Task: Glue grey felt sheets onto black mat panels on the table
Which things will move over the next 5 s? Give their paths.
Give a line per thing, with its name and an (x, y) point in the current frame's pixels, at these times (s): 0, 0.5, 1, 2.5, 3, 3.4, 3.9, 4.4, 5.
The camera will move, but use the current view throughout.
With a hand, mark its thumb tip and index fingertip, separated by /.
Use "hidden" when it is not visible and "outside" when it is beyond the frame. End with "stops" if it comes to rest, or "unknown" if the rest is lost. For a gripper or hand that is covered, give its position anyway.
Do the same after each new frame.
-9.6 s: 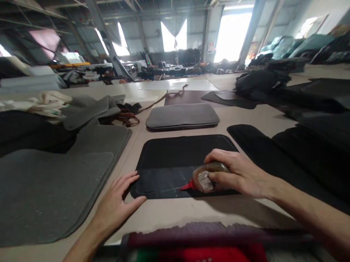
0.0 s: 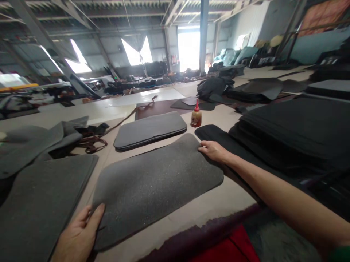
grey felt sheet: (160, 186) (161, 187) (163, 184) (171, 176) (174, 174) (170, 178) stops
left hand: (107, 203)/(103, 204) (106, 203)/(104, 204) (108, 205)/(108, 203) (112, 201)/(112, 208) (110, 205)/(103, 196) (110, 208)/(119, 204) (144, 195)/(148, 196) (149, 195)/(154, 191) (149, 195)/(153, 191)

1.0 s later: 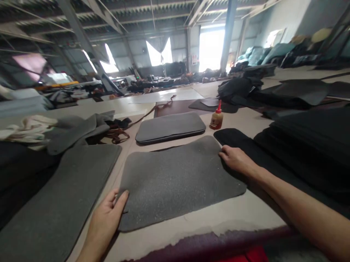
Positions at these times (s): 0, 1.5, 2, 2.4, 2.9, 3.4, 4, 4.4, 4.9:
grey felt sheet: (178, 182) (187, 175) (189, 174) (185, 178) (186, 178) (185, 179) stops
left hand: (130, 192)/(129, 190) (132, 190)/(131, 196) (130, 192)/(124, 183) (130, 195)/(138, 194) (161, 190)/(165, 191) (165, 190)/(170, 187) (165, 190)/(169, 187) (165, 190)/(170, 187) (162, 190)/(164, 184)

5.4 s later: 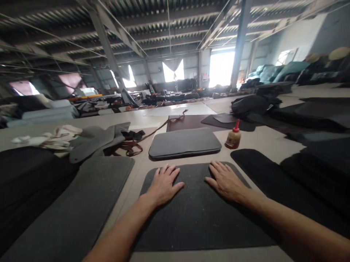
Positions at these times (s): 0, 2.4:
grey felt sheet: (198, 205) (182, 88)
left hand: (182, 184)/(180, 171) (132, 102)/(134, 100)
right hand: (205, 179)/(208, 166) (220, 95)/(218, 94)

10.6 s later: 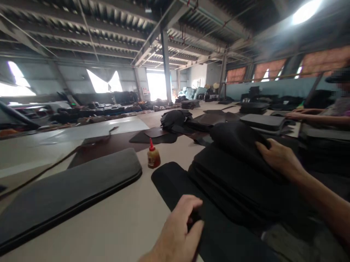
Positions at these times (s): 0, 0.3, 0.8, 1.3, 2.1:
left hand: (195, 223)/(202, 208) (218, 195)/(220, 183) (219, 196)/(222, 180) (226, 197)/(231, 188) (233, 205)/(242, 189)

